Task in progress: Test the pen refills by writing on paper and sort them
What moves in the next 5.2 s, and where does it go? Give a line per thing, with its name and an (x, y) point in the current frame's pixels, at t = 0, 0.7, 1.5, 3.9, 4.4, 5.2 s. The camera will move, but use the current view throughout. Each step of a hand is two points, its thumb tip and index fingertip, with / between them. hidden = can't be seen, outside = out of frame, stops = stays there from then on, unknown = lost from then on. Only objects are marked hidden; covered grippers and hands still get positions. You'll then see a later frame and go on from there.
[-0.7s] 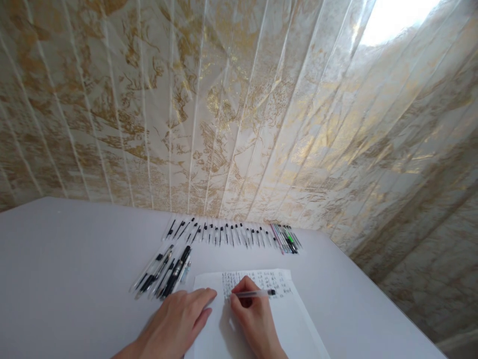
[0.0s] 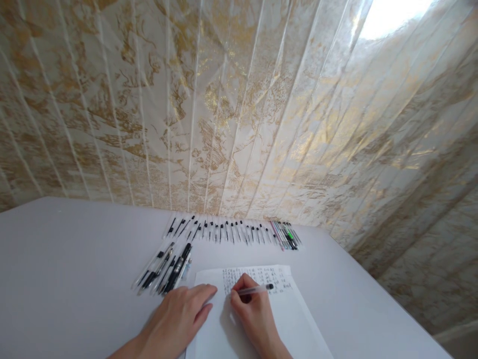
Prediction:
clear pen with black end: (252, 290) (252, 290) (252, 291) (265, 255) (300, 235) hidden
right hand: (235, 294)/(237, 298) (235, 295)/(237, 300) (236, 297)/(238, 301) (262, 256)/(261, 268) (301, 235)/(303, 233) (228, 260)/(221, 259)

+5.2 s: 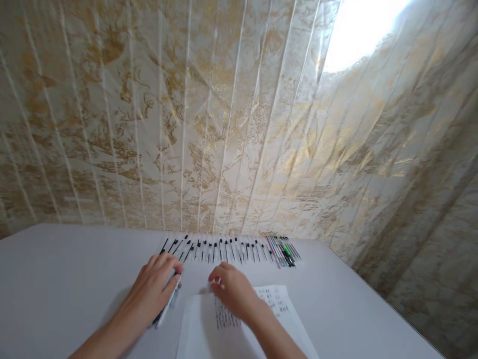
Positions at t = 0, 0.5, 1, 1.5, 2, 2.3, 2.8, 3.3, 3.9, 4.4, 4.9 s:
white pen with grey end: hidden hidden (187, 305) (173, 268) (165, 257) (159, 254) (156, 257) (154, 259) (162, 263) (166, 266) (164, 267)
thin black pen refill: hidden hidden hidden (173, 317) (172, 320) (171, 321) (170, 324) (185, 277) (193, 266) (189, 271) hidden
left hand: (177, 279)/(181, 282) (176, 292)/(179, 299) (180, 310)/(178, 318) (175, 270)/(171, 273) (169, 265)/(175, 259) (165, 263)/(170, 258) (162, 261)/(169, 256) (165, 262)/(172, 259) (168, 267)/(176, 261) (173, 270)/(178, 266) (173, 267)/(177, 266)
right hand: (219, 283)/(212, 282) (199, 285)/(189, 281) (213, 301)/(201, 292) (177, 305)/(178, 307) (167, 316)/(174, 315) (166, 320)/(173, 320) (171, 318)/(178, 317) (189, 282)/(181, 285) (203, 269)/(198, 270) (192, 276)/(187, 274) (211, 303)/(200, 307)

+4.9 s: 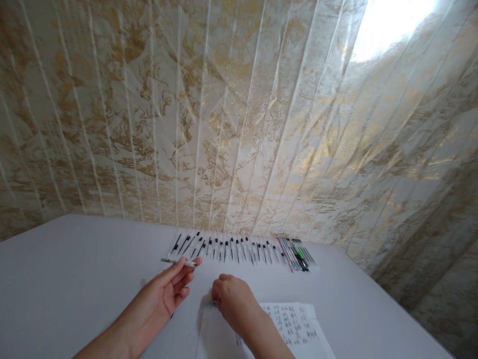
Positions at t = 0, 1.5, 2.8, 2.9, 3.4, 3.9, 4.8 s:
white pen with grey end: (179, 262) (180, 272) (183, 265) (187, 269) (257, 300) (257, 295) (258, 305)
translucent blue-grey pen cap: (205, 307) (205, 307) (205, 307) (205, 307) hidden hidden (221, 339)
left hand: (187, 263)/(192, 262) (195, 273)/(193, 269) (200, 273)/(197, 276) (204, 277)/(201, 281) (195, 321)/(213, 313) unknown
right hand: (223, 301)/(213, 304) (209, 279)/(210, 270) (204, 284)/(205, 295) (199, 291)/(202, 293) (237, 291)/(229, 294) (236, 290)/(238, 295) (236, 306)/(237, 310)

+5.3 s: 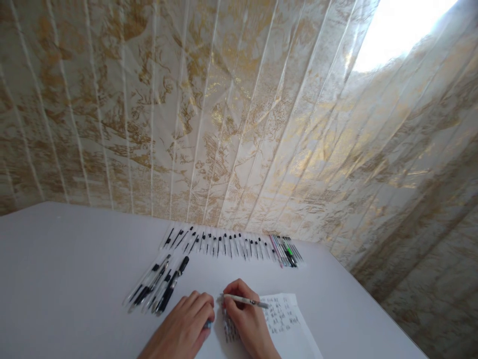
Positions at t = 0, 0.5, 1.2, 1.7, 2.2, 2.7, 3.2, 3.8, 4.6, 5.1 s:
white pen with grey end: (246, 300) (246, 298) (244, 301) (246, 298) (244, 298) (245, 299) (249, 298) (246, 306) (291, 241) (300, 253)
translucent blue-grey pen cap: (208, 324) (207, 324) (207, 324) (207, 325) (207, 324) (206, 324) (206, 321) (209, 292) hidden hidden
left hand: (202, 330)/(214, 329) (205, 328)/(213, 330) (202, 330)/(212, 330) (201, 330)/(212, 330) (201, 331)/(212, 331) (201, 329)/(212, 331) (206, 322)/(212, 324) (207, 287)/(209, 289) (223, 320)/(220, 329) unknown
right hand: (230, 299)/(228, 302) (229, 302)/(229, 306) (228, 304)/(225, 306) (229, 301)/(229, 304) (228, 304)/(228, 307) (228, 304)/(229, 308) (231, 297)/(232, 304) (225, 300)/(225, 304) (288, 251)/(289, 259) (299, 253)/(301, 251)

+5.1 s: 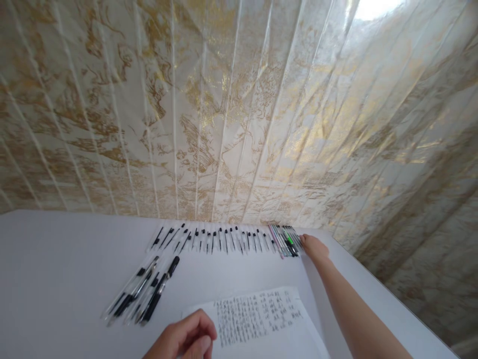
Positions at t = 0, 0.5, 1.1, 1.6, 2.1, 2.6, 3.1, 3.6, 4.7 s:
black pen with rubber grip: (161, 289) (161, 289) (174, 297) (177, 314) (212, 263) (220, 255) (204, 264) (203, 268) (212, 259)
black pen refill with clear end: hidden hidden hidden (174, 301) (174, 301) (180, 291) (146, 267) (147, 271) hidden
right hand: (300, 242)/(302, 240) (233, 256)/(230, 259) (196, 297)/(188, 284) (199, 296)/(185, 298) (214, 268)/(212, 267) (222, 261)/(221, 261) (214, 271)/(209, 268) (213, 274)/(209, 271) (215, 264)/(212, 267)

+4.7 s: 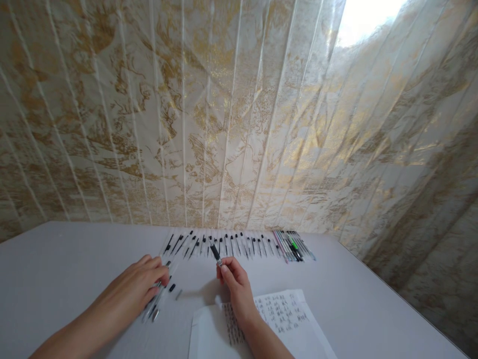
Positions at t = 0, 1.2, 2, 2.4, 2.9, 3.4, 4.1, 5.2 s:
black pen with rubber grip: (220, 262) (208, 271) (214, 266) (215, 267) (215, 266) (211, 270) (203, 277) (200, 285)
small silver pen tip cone: (155, 315) (155, 315) (155, 315) (157, 313) (164, 295) (171, 279) (174, 276) (173, 281)
right hand: (223, 266)/(220, 269) (215, 278)/(213, 276) (216, 273)/(217, 273) (216, 273)/(218, 271) (217, 272)/(218, 271) (216, 276)/(215, 273) (212, 282)/(210, 281) (204, 285)/(202, 291)

